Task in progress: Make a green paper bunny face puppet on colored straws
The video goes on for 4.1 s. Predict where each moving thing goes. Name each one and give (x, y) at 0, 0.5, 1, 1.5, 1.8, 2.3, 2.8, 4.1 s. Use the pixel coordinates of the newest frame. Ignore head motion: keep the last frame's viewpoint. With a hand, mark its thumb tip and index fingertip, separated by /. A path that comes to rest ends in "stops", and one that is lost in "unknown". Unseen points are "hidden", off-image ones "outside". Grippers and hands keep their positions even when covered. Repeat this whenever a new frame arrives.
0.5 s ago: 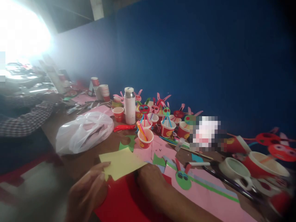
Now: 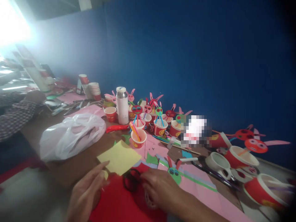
black-handled scissors: (131, 179) (134, 176) (137, 173) stops
small yellow paper cutout: (105, 175) (153, 185) (176, 167) (175, 172) (175, 171) (177, 173) (178, 174) (179, 175)
left hand: (106, 173)/(106, 167) (149, 181)/(147, 191) (176, 165)/(175, 171) (176, 169)/(172, 177) (173, 167)/(169, 174) (170, 162)/(171, 172) (177, 170)/(172, 178) (178, 171)/(174, 180)
right hand: (145, 185)/(142, 185) (185, 193)/(182, 198) (179, 167)/(181, 174) (179, 174)/(182, 178) (181, 169)/(182, 176) (182, 175)/(185, 180) (184, 171)/(187, 179) (183, 175)/(187, 183)

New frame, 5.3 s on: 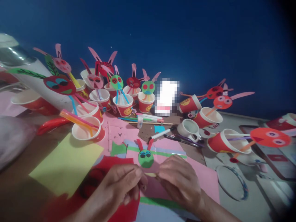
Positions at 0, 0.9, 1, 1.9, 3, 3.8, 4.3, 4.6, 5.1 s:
small yellow paper cutout: (151, 175) (145, 182) (145, 180) (151, 158) hidden hidden hidden hidden (139, 172)
white tape roll: hidden hidden hidden (117, 194) (76, 170) (115, 190) (109, 179) (115, 154) (112, 153)
red paper sheet: (95, 188) (95, 188) (95, 188) (95, 188) (88, 201) (85, 188) stops
left hand: (143, 171)/(145, 192) (141, 180)/(142, 192) (138, 178)/(142, 187) (116, 203)/(119, 177) (71, 171)/(87, 160) (109, 205)/(113, 173) (103, 187)/(105, 163) (115, 158)/(115, 141) (131, 163)/(135, 167)
right hand: (161, 179)/(154, 180) (150, 178)/(150, 185) (151, 175)/(151, 183) (156, 158)/(157, 163) (128, 204)/(127, 198) (154, 192)/(149, 192) (153, 202)/(147, 196) unknown

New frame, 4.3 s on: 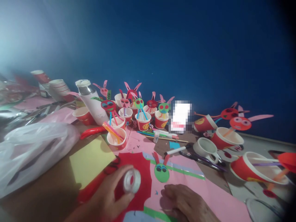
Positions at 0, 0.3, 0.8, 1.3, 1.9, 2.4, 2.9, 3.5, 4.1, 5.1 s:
small yellow paper cutout: hidden hidden (158, 178) (157, 176) (158, 176) (151, 170) (144, 165) (148, 177) hidden hidden
white tape roll: (132, 181) (136, 161) (133, 159) stops
white glue stick: (156, 137) (156, 137) (156, 137) (156, 137) (156, 137) (156, 137) (153, 155) (146, 171) (141, 158) (146, 159)
translucent glue stick cap: hidden hidden hidden hidden hidden hidden (159, 142) (171, 143) hidden (161, 145)
left hand: (126, 188)/(129, 167) (136, 165)/(137, 150) (152, 168)/(155, 174) (156, 174)/(153, 178) (148, 179)/(159, 174) (149, 173)/(153, 177) (144, 164)/(144, 168) (149, 177)/(149, 182) (140, 159)/(141, 164) (147, 161)/(148, 161)

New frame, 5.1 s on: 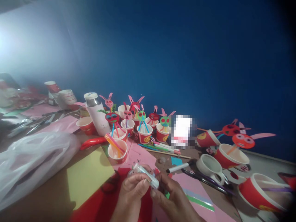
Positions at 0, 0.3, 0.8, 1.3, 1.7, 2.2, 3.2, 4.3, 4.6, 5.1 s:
small yellow paper cutout: hidden hidden hidden hidden (146, 171) (149, 169) (151, 170) (153, 180) hidden hidden
white glue stick: (146, 176) (148, 178) (148, 177) (147, 176) (166, 160) (167, 176) (162, 181) (166, 177) stops
left hand: (148, 179)/(149, 180) (153, 186)/(155, 184) (149, 181)/(150, 181) (151, 179)/(152, 179) (147, 170)/(149, 174) (146, 175)/(149, 168) (150, 181)/(153, 171) (152, 179)/(155, 179) (151, 182)/(154, 180) (155, 180)/(155, 183)
right hand: (151, 193)/(152, 191) (159, 173)/(156, 205) (159, 171)/(158, 203) (160, 171)/(160, 198) (169, 163)/(169, 163) (170, 181)/(168, 173) (164, 188)/(159, 172) (168, 184)/(166, 171) (168, 182)/(165, 171) (168, 180)/(165, 170)

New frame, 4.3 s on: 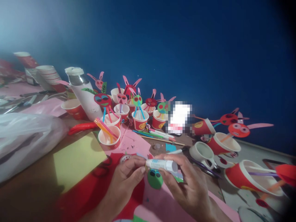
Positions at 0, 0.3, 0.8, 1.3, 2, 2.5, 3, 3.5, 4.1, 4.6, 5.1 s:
small yellow paper cutout: (147, 168) hidden hidden hidden (147, 165) (140, 158) (141, 158) (144, 162) (139, 160) (148, 172) (145, 170)
white glue stick: (161, 165) (161, 164) (161, 163) (163, 164) (158, 165) (158, 170) (152, 176) (150, 176) (154, 172) (152, 152) (138, 164)
left hand: (146, 167)/(149, 167) (145, 169)/(148, 168) (149, 168)/(149, 170) (150, 166)/(150, 167) (148, 166)/(151, 164) (142, 161)/(140, 157) (142, 160)/(141, 153) (144, 161)/(143, 161) (140, 157)/(140, 159) (146, 167)/(147, 172) (142, 168)/(143, 174)
right hand: (163, 172)/(163, 160) (163, 170)/(161, 159) (163, 168)/(161, 158) (164, 171)/(162, 159) (164, 174)/(157, 160) (161, 179)/(159, 163) (158, 183)/(149, 174) (156, 180)/(147, 176) (161, 179)/(151, 170) (158, 158)/(159, 157) (148, 166)/(143, 187)

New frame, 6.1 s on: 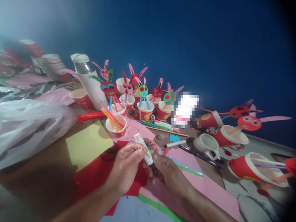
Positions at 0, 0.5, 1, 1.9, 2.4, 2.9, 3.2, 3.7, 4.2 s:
white glue stick: (143, 149) (144, 148) (144, 150) (144, 150) (153, 155) (153, 151) (153, 152) (166, 136) (155, 125)
translucent glue stick cap: (161, 136) (161, 136) (161, 136) (161, 136) (161, 140) (160, 146) (158, 150) (176, 132) hidden
left hand: (146, 151)/(146, 155) (145, 150)/(146, 154) (145, 151)/(147, 155) (145, 152)/(147, 155) (160, 170)/(162, 177) (155, 166)/(160, 172) (155, 166)/(159, 173) (154, 156)/(156, 160) (144, 147)/(144, 152)
right hand: (153, 154)/(150, 171) (151, 156)/(149, 171) (152, 154)/(148, 171) (151, 161)/(155, 161) (163, 137)/(160, 135) (162, 147)/(159, 143) (160, 152)/(156, 148) (178, 133)/(174, 129) (160, 123)/(155, 119)

